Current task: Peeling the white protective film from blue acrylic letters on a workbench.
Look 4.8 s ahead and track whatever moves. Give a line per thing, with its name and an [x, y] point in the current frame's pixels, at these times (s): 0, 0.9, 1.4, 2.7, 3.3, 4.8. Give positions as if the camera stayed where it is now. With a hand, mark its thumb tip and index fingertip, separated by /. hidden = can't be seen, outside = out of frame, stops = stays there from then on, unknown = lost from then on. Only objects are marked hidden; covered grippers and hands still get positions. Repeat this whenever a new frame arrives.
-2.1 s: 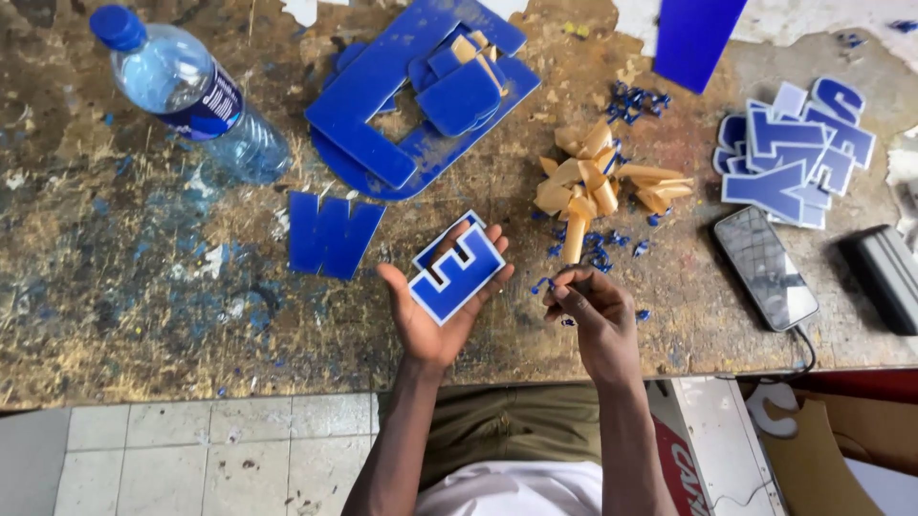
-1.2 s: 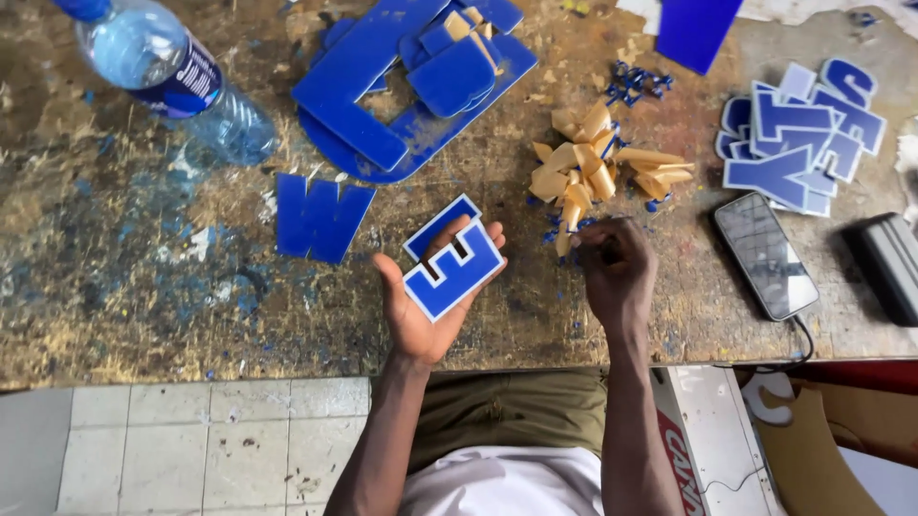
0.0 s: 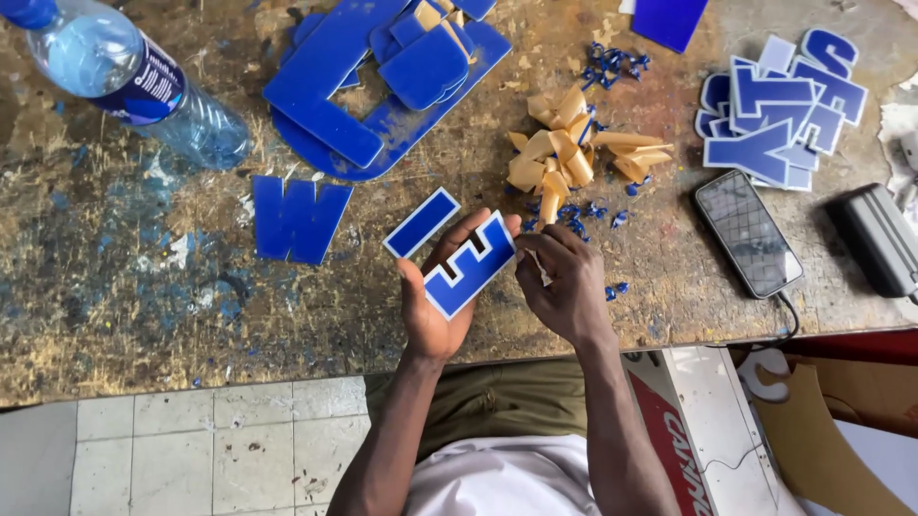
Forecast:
blue and white acrylic letter E: [470, 265] [476, 272] [471, 270] [476, 270] [447, 269] [518, 271]
left hand: [388, 266]/[488, 213] [398, 275]/[493, 217] [392, 280]/[485, 217] [400, 289]/[491, 218] [361, 257]/[460, 216] [543, 363]/[541, 262]
right hand: [524, 251]/[511, 249] [523, 251]/[513, 253] [519, 253]/[508, 253] [529, 247]/[521, 247] [541, 240]/[530, 239] [547, 249]/[529, 249]

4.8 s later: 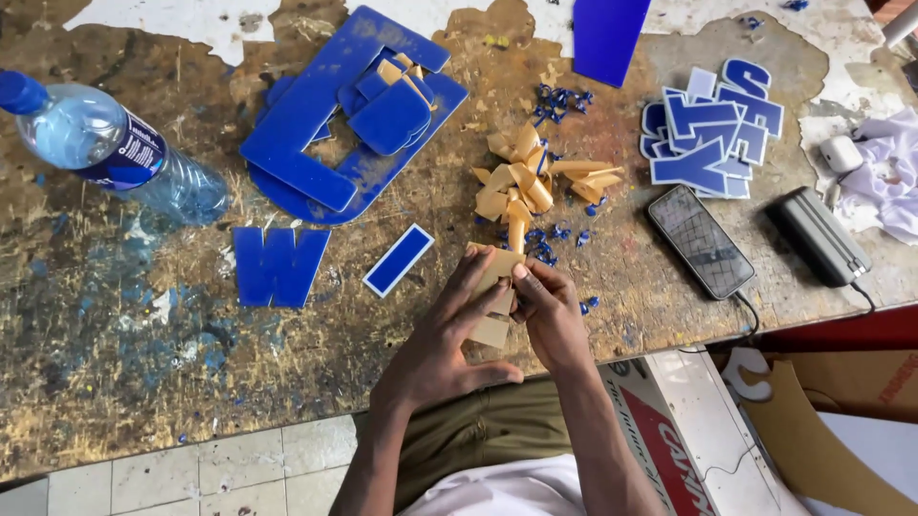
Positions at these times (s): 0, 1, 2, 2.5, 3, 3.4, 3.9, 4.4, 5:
blue and white acrylic letter E: [492, 294] [437, 285] [425, 269] [421, 274] [409, 283] [395, 288] [403, 292] [407, 292] [414, 293]
small metal razor blade: hidden [484, 300] [460, 288] [465, 297] [473, 295] [466, 300] [475, 300] [478, 299] [485, 302]
left hand: [523, 379]/[511, 283] [441, 307]/[458, 286] [435, 290]/[447, 287] [441, 296]/[447, 277] [441, 297]/[386, 245] [433, 298]/[370, 254] [446, 302]/[380, 263] [451, 304]/[387, 268] [457, 307]/[391, 272]
right hand: [519, 272]/[502, 273] [514, 255]/[478, 243] [473, 286]/[462, 273] [486, 282]/[469, 285] [478, 295]/[476, 286] [475, 298]/[476, 292] [481, 295]/[483, 290] [482, 294]/[485, 288] [489, 298]/[493, 292]

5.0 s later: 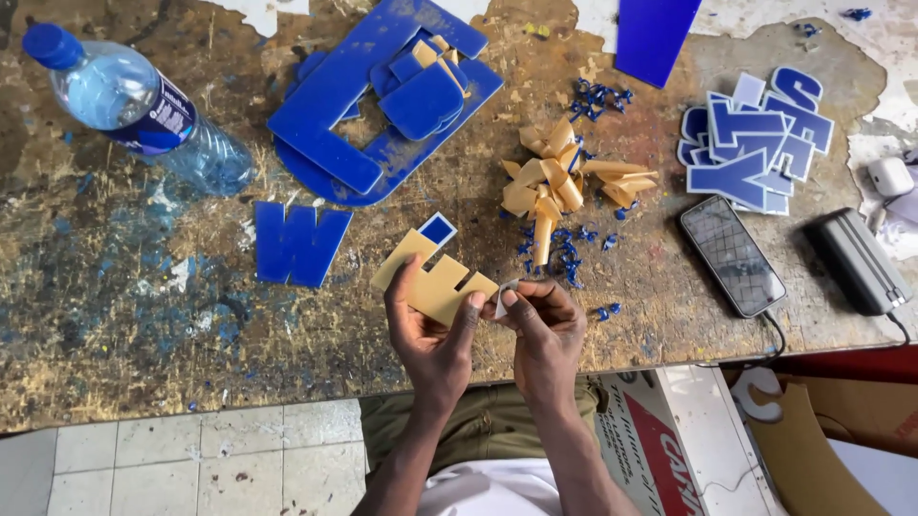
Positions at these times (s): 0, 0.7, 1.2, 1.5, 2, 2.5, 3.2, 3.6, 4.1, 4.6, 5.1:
blue and white acrylic letter E: [433, 284] [436, 283] [429, 289] [434, 289] [433, 289] [436, 291] [438, 292] [435, 292] [430, 295] [439, 294] [439, 306]
left hand: [476, 303]/[412, 261] [479, 300]/[418, 259] [474, 304]/[409, 266] [474, 305]/[411, 267] [476, 306]/[413, 268] [478, 307]/[416, 270] [475, 308]/[413, 269] [480, 309]/[415, 270] [475, 311]/[409, 274] [484, 314]/[417, 278] [481, 319]/[420, 290]

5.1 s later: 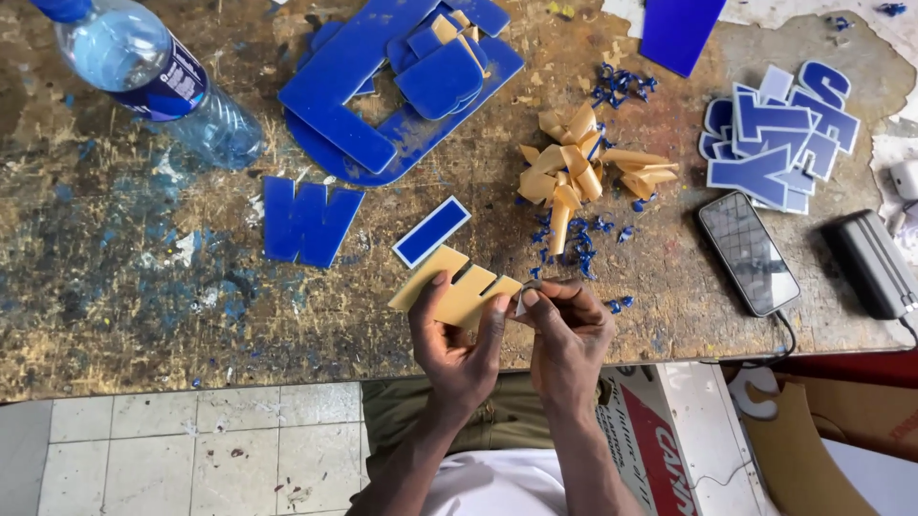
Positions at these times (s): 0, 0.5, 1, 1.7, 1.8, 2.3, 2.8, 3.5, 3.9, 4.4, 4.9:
blue and white acrylic letter E: [456, 292] [461, 289] [460, 288] [452, 294] [454, 297] [460, 297] [448, 317] [419, 298] [435, 300] [433, 291] [445, 281]
tan backing paper: hidden hidden hidden hidden hidden hidden hidden [449, 321] [464, 330] [475, 309] [451, 274]
left hand: [497, 307]/[438, 275] [505, 312]/[440, 270] [501, 311]/[435, 270] [499, 313]/[443, 285] [499, 311]/[447, 286] [491, 338]/[406, 324] [470, 309]/[480, 265] [429, 295]/[442, 252] [392, 340]/[478, 256] [374, 315]/[464, 248] [382, 255]/[471, 248]
right hand: [531, 296]/[537, 291] [536, 300]/[545, 294] [541, 302]/[546, 297] [526, 306]/[531, 292] [525, 309]/[533, 290] [516, 300]/[520, 295] [502, 295]/[501, 296] [478, 339]/[474, 344] [503, 346]/[496, 344] [533, 327]/[520, 318] [556, 296]/[574, 275]

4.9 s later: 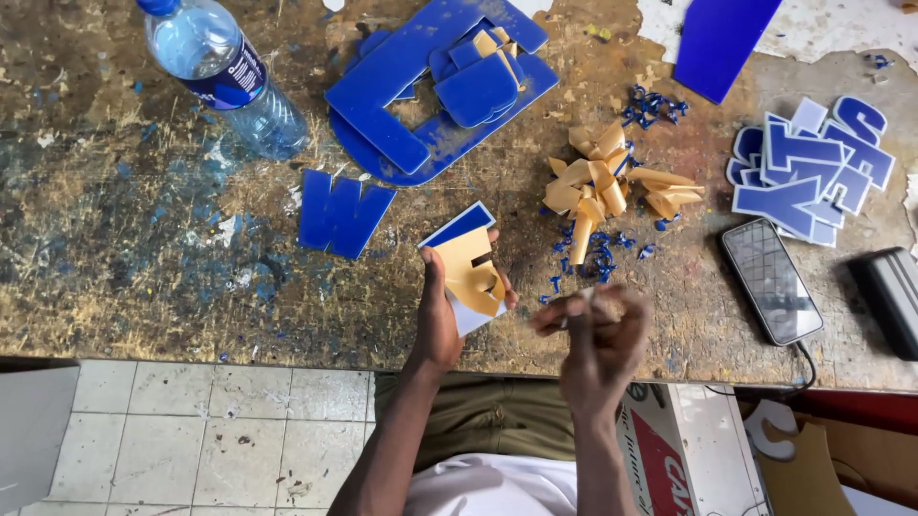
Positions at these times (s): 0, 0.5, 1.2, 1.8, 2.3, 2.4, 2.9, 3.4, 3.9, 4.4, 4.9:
blue and white acrylic letter E: [469, 281] [464, 279] [486, 308] [482, 300] [471, 288] [472, 289] [480, 287] [459, 289] [466, 287] [491, 275] [522, 263]
small metal razor blade: hidden hidden [548, 303] [588, 291] hidden hidden hidden [601, 283] [640, 239] [580, 293] [601, 299]
tan backing paper: [475, 275] [472, 274] [501, 279] [537, 271] [609, 240] [620, 237] stops
left hand: [412, 251]/[497, 252] [446, 258]/[477, 234] [460, 273]/[500, 262] [460, 261]/[473, 258] [432, 258]/[498, 258] [435, 258]/[502, 263] [458, 243]/[486, 242] [424, 266]/[460, 248] [434, 261]/[494, 248] [460, 251]/[517, 236] [549, 285]/[533, 252]
right hand: [577, 304]/[596, 284] [477, 303]/[477, 278] [532, 303]/[529, 284] [568, 291]/[580, 273] [601, 256]/[628, 231] [601, 250]/[639, 219] [512, 284]/[526, 253] [573, 281]/[592, 263] [602, 245]/[632, 216] [546, 305]/[562, 272] [575, 302]/[587, 275]

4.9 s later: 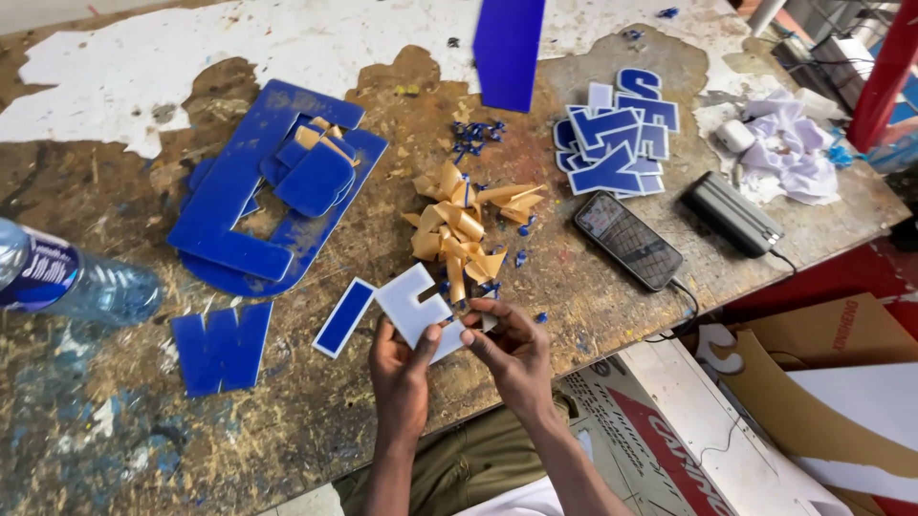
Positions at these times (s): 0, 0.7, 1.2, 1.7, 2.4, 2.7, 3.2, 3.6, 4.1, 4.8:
blue and white acrylic letter E: [422, 312] [524, 279] [581, 157] stops
blue and white acrylic letter I: [344, 318] [344, 318] [344, 318] [356, 313] [385, 338] [426, 332] [405, 339] [370, 336] [397, 332] [382, 342]
blue acrylic letter W: [221, 348] [221, 348] [221, 348] [221, 348] [221, 348] [221, 348] [221, 348] [221, 348] [259, 348] [352, 355]
left hand: [437, 330]/[418, 303] [426, 320]/[421, 292] [409, 329]/[405, 309] [364, 327]/[336, 298] [385, 357]/[368, 326] [394, 369]/[398, 346] [405, 379]/[398, 340] [351, 356]/[353, 349] [277, 366]/[270, 344] [413, 387]/[376, 332]
right hand: [464, 337]/[470, 305] [550, 311]/[554, 301] [580, 257]/[585, 232] [440, 341]/[429, 325] [402, 347]/[397, 308] [413, 339]/[427, 277] [409, 337]/[419, 288] [388, 353]/[387, 320] [396, 336]/[397, 321] [390, 356]/[392, 318]

